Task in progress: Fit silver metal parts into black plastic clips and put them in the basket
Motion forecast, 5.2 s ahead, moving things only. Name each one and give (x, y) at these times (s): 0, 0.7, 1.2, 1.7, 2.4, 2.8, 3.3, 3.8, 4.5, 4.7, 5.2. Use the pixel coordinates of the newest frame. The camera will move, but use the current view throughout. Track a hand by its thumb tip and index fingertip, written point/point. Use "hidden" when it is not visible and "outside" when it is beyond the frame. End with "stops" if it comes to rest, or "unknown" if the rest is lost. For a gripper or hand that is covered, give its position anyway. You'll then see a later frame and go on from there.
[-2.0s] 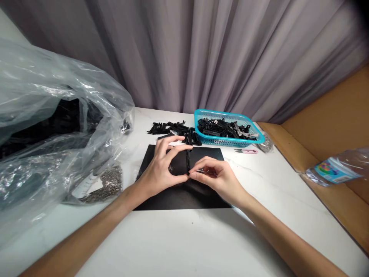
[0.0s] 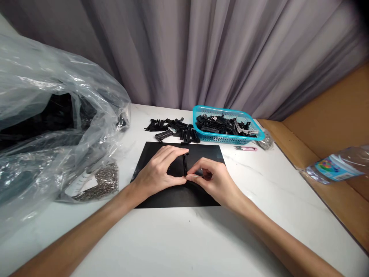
black plastic clip: (184, 165) (186, 161) (186, 163) (185, 164) (186, 161) (187, 160) (187, 161) (187, 161) (189, 168) stops
thin metal pin tool: (197, 175) (210, 156) (207, 161) (205, 165) (210, 165) (216, 161) (221, 160) (225, 159) (217, 180) (215, 175) (207, 169)
left hand: (186, 172)/(189, 155) (193, 177)/(189, 154) (192, 177)/(191, 156) (193, 177)/(188, 157) (194, 173)/(188, 153) (194, 173)/(188, 153) (196, 175)/(189, 155) (195, 175)/(189, 156) (194, 184)/(193, 159) (195, 185)/(193, 160) (196, 187)/(195, 160)
right hand: (188, 176)/(190, 178) (202, 160)/(197, 163) (196, 166)/(194, 171) (194, 171)/(192, 177) (215, 164)/(199, 161) (209, 159)/(206, 162) (216, 170)/(206, 164) (217, 157)/(217, 161) (220, 179)/(207, 167) (217, 171)/(211, 172) (207, 169)/(202, 170)

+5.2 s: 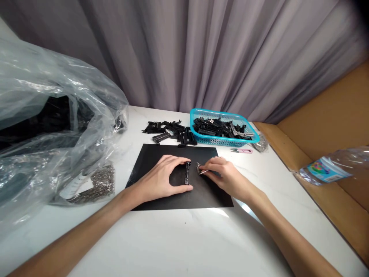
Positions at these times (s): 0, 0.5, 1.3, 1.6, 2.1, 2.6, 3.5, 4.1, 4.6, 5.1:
black plastic clip: (187, 173) (191, 182) (192, 183) (193, 183) (194, 183) (195, 183) (195, 182) (194, 183) (195, 179) (187, 170)
thin metal pin tool: (204, 172) (207, 163) (202, 169) (198, 171) (199, 171) (200, 175) (199, 177) (199, 186) (203, 177) (198, 184)
left hand: (192, 189)/(192, 163) (197, 202)/(193, 170) (200, 201)/(192, 174) (201, 202)/(192, 174) (201, 202)/(194, 175) (201, 200)/(196, 176) (201, 197)/(195, 175) (200, 197)/(195, 176) (199, 195)/(195, 168) (189, 184)/(191, 157)
right hand: (204, 171)/(199, 173) (202, 166)/(201, 168) (195, 171)/(195, 172) (197, 172)/(197, 175) (199, 172)/(198, 174) (202, 174)/(200, 177) (200, 172)/(197, 176) (200, 174)/(197, 181) (199, 171)/(196, 172) (197, 184)/(190, 179)

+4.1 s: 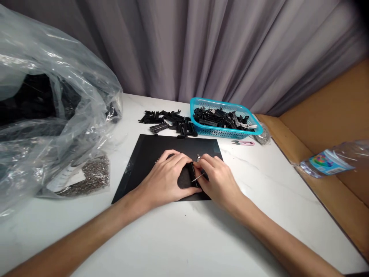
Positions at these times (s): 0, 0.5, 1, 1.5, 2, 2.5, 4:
black plastic clip: (193, 175) (193, 171) (186, 162) (187, 165) (188, 166) (189, 167) (191, 174)
thin metal pin tool: (198, 178) (202, 169) (196, 176) (205, 161) (204, 159) (205, 158) (201, 163)
left hand: (199, 190)/(193, 168) (197, 187)/(194, 160) (188, 176)/(190, 148) (191, 181)/(192, 153) (193, 183)/(192, 154) (193, 185)/(192, 155) (195, 191)/(190, 166)
right hand: (198, 166)/(196, 173) (198, 163)/(195, 163) (196, 176)/(188, 171) (200, 163)/(193, 162) (201, 162)/(199, 162) (200, 162)/(200, 162) (196, 163)/(193, 165)

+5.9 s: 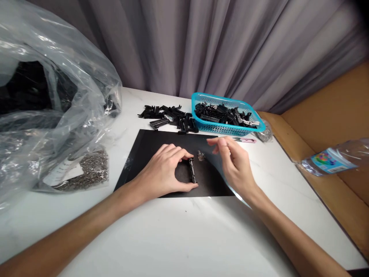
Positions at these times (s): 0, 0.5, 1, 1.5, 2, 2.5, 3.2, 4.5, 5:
black plastic clip: (192, 171) (192, 170) (193, 170) (193, 171) (193, 171) (192, 170) (193, 171) (192, 150) hidden
thin metal pin tool: hidden hidden (204, 156) (206, 156) (205, 156) (213, 151) (204, 154) (200, 154) hidden
left hand: (195, 184)/(191, 161) (195, 183)/(191, 161) (196, 182)/(190, 162) (197, 184)/(191, 165) (196, 184)/(192, 164) (196, 185)/(192, 161) (195, 184)/(191, 162) (185, 160)/(179, 137) (152, 136)/(156, 136)
right hand: (221, 142)/(207, 145) (212, 146)/(209, 159) (193, 157)/(192, 156) (192, 158)/(195, 159) (192, 156)/(194, 158) (209, 146)/(204, 159) (202, 151)/(199, 158) (192, 157)/(194, 158) (218, 100)/(218, 101)

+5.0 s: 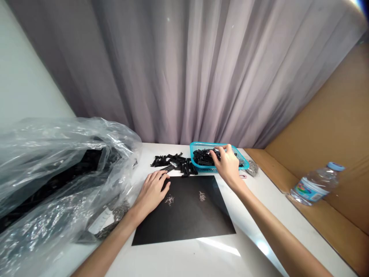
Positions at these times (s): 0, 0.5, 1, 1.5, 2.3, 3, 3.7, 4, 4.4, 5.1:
black plastic clip: (167, 169) (167, 169) (173, 174) (175, 174) (183, 185) (188, 193) (193, 192) stops
thin metal pin tool: hidden hidden hidden (185, 221) (191, 208) (206, 192) (206, 196) (205, 200) (205, 203) (205, 204)
left hand: (169, 181)/(171, 180) (167, 180)/(170, 178) (168, 178)/(168, 178) (179, 179)/(177, 165) (182, 174)/(185, 181) (194, 202)/(192, 184) (195, 203)/(195, 177) (193, 202)/(195, 178) stops
right hand: (213, 151)/(214, 149) (177, 218)/(171, 203) (177, 221)/(171, 206) (183, 218)/(176, 210) (192, 205)/(189, 207) (201, 194)/(201, 189) (201, 200)/(200, 199) (200, 203)/(199, 204) (200, 206)/(198, 208) (199, 207)/(197, 209)

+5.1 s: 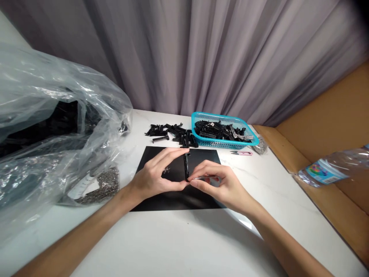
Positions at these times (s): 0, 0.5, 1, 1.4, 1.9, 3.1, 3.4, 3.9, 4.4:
black plastic clip: (187, 166) (188, 170) (189, 172) (188, 171) (185, 172) (185, 174) (184, 172) (185, 170) (187, 171)
thin metal pin tool: (199, 178) (200, 180) (200, 180) (213, 157) (205, 167) (200, 174) (210, 162) (208, 166) (206, 165)
left hand: (185, 177)/(192, 152) (186, 178)/(193, 156) (188, 180)/(193, 158) (191, 184)/(190, 159) (189, 185)/(186, 164) (186, 183)/(187, 165) (186, 182)/(186, 164) (187, 180)/(189, 160) (190, 183)/(191, 162)
right hand: (191, 182)/(189, 184) (191, 183)/(195, 184) (191, 186)/(196, 185) (212, 157)/(204, 170) (198, 169)/(195, 174) (190, 179)/(189, 185) (203, 163)/(199, 169) (212, 166)/(200, 162) (206, 165)/(202, 168)

